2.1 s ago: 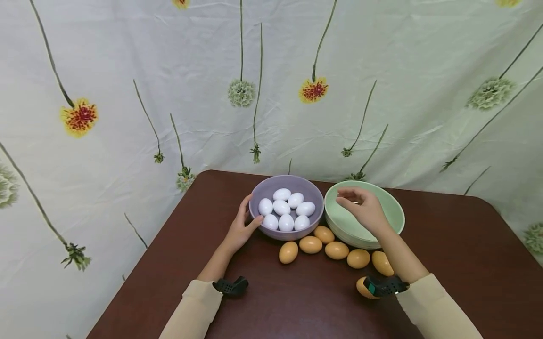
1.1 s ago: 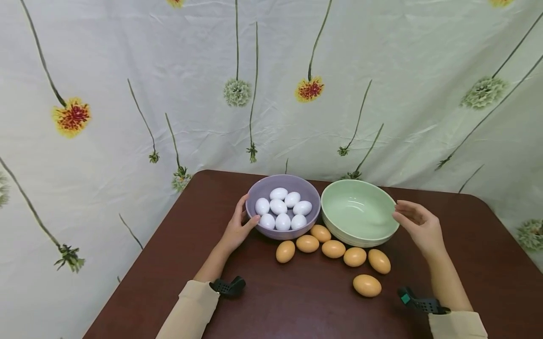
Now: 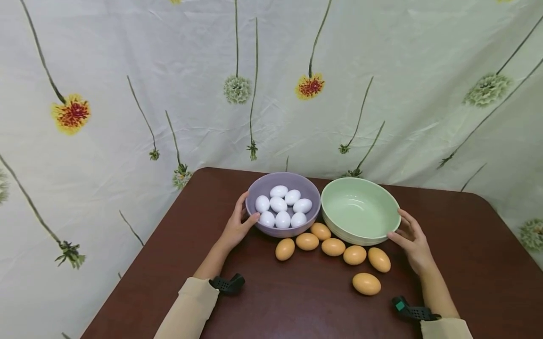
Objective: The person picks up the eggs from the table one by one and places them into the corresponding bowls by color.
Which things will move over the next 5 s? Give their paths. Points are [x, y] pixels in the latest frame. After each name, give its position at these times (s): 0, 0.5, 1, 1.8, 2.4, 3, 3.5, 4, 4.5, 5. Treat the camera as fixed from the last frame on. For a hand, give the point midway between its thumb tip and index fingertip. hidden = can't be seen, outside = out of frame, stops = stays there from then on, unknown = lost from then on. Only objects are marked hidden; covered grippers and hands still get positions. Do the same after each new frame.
brown egg: [285, 249] [285, 249] [285, 249] [285, 249] [285, 249] [286, 248] [292, 250] [307, 241] [328, 228] [337, 214]
left hand: [243, 203] [242, 203] [234, 214] [266, 247] [278, 249] [278, 249] [283, 250] [299, 242] [319, 228] [329, 214]

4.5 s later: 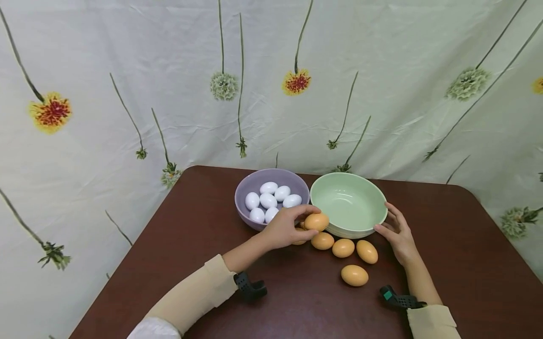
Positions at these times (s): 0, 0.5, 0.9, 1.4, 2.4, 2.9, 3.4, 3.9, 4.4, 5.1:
brown egg: [316, 222] [325, 209] [335, 204] [343, 201] [349, 206] [348, 211] [348, 213] [347, 219] stops
left hand: [307, 223] [317, 209] [328, 203] [336, 201] [341, 205] [340, 210] [340, 211] [341, 205] [342, 201] [333, 210]

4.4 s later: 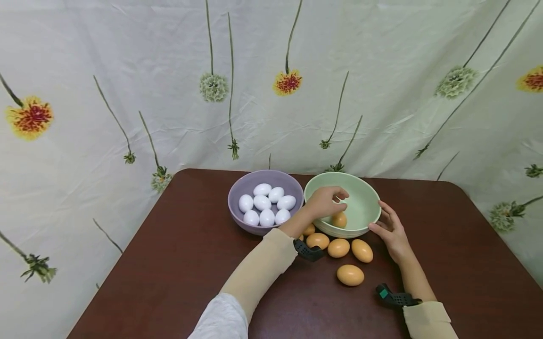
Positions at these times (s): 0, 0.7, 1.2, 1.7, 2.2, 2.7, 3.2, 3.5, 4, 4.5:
brown egg: [300, 237] [300, 237] [300, 237] [300, 237] [300, 237] [294, 241] [294, 252] [293, 252] [292, 252] [294, 245]
left hand: [336, 201] [327, 210] [319, 221] [304, 233] [295, 242] [292, 244] [290, 251] [289, 252] [288, 253] [291, 244]

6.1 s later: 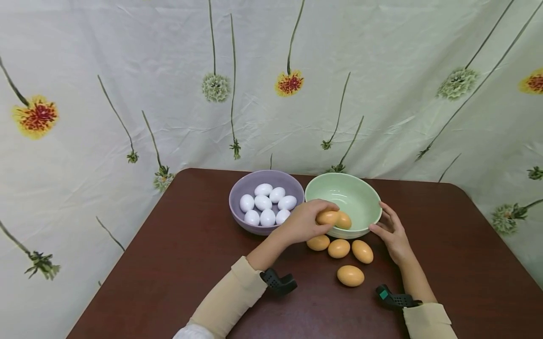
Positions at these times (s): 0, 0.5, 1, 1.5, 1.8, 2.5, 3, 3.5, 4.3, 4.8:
brown egg: [327, 218] [334, 210] [334, 208] [336, 211] [340, 214] [340, 217] [338, 217] [324, 208] stops
left hand: [324, 217] [330, 210] [328, 207] [329, 211] [332, 215] [333, 218] [334, 215] [335, 208] [323, 212] [313, 219]

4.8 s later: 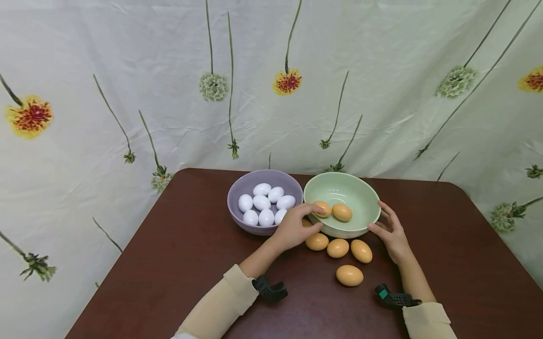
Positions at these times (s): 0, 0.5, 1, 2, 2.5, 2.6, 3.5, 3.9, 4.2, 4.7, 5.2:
brown egg: [308, 229] [308, 229] [308, 230] [300, 243] [299, 243] [299, 242] [308, 222] [317, 215] [323, 210] [330, 207] [338, 209]
left hand: [312, 218] [305, 228] [304, 231] [294, 241] [294, 242] [294, 241] [304, 222] [313, 215] [319, 209] [325, 206] [332, 210]

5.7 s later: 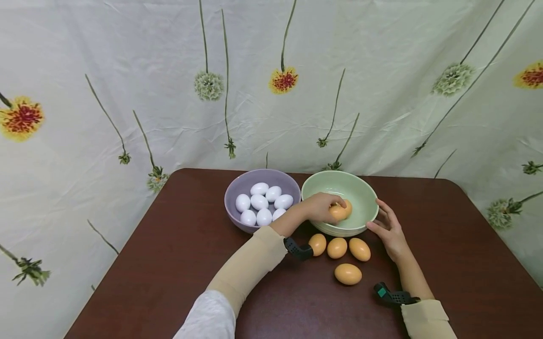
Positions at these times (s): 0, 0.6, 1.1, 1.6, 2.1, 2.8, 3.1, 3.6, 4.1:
left hand: [330, 215] [329, 218] [328, 219] [329, 219] [333, 209] [330, 203] [326, 207] [322, 217] [316, 229]

